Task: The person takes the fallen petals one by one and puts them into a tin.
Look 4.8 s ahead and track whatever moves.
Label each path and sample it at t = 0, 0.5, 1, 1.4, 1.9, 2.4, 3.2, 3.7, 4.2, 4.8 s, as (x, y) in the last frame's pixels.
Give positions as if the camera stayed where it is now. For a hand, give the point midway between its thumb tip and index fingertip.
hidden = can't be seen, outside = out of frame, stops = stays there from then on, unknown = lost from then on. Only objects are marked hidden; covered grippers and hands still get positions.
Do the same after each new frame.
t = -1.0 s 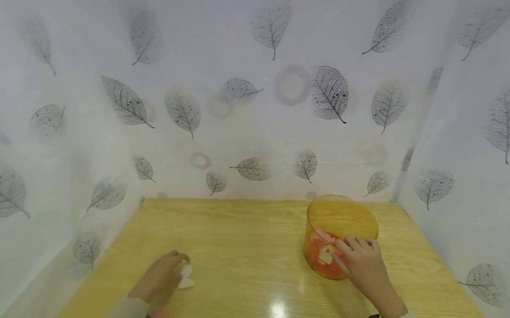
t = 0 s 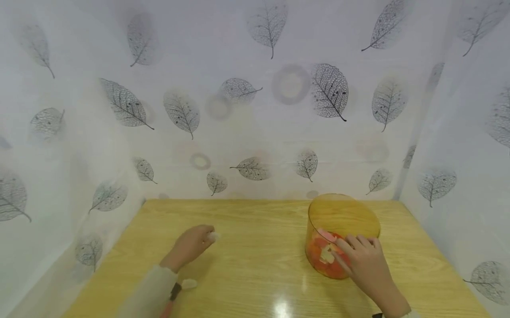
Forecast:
round white petal: (213, 237) (324, 204) (325, 220) (325, 233) stops
red petal: (161, 275) (161, 275) (161, 275) (161, 275) (161, 275) (161, 275) (164, 270) (171, 269) (173, 266) (251, 217)
left hand: (215, 238) (323, 206) (339, 202) (327, 206) (237, 231) (170, 260) (162, 276) (174, 273) (174, 272) (254, 224)

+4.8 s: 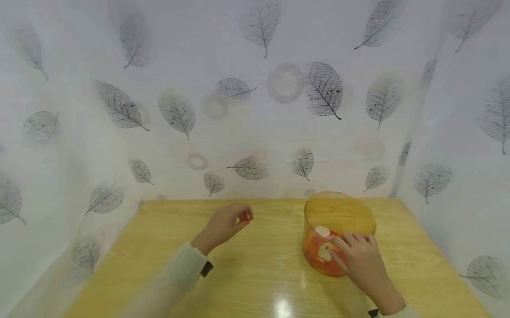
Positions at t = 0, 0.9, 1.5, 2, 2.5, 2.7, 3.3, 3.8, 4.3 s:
narrow white petal: (185, 285) (185, 285) (186, 284) (186, 282) (191, 277) (193, 275) (270, 238) (340, 205) hidden
left hand: (250, 223) (327, 214) (232, 241) (189, 284) unknown

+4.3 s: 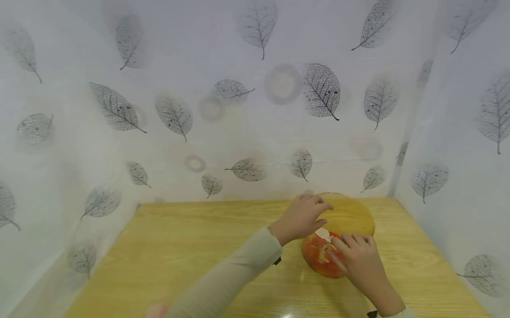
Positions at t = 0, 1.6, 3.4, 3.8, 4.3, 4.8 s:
deep pink petal: hidden hidden outside (176, 293) (203, 257) (259, 222)

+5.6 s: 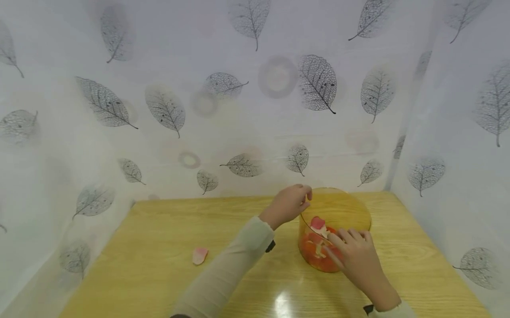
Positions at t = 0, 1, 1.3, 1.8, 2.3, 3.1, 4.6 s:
pale pink petal: (200, 255) (200, 255) (200, 255) (203, 255) (206, 244) (200, 245) (321, 224)
left hand: (309, 204) (196, 246) (181, 266) (204, 253) (207, 251) (200, 249) (324, 207)

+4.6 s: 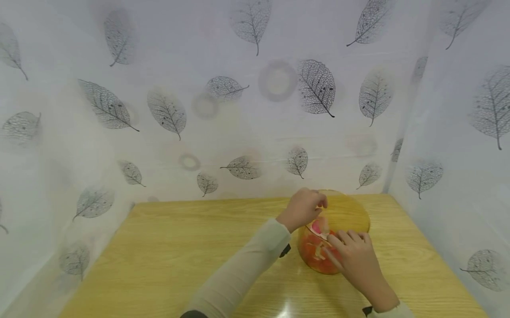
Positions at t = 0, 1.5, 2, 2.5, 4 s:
left hand: (323, 209) (165, 299) unknown

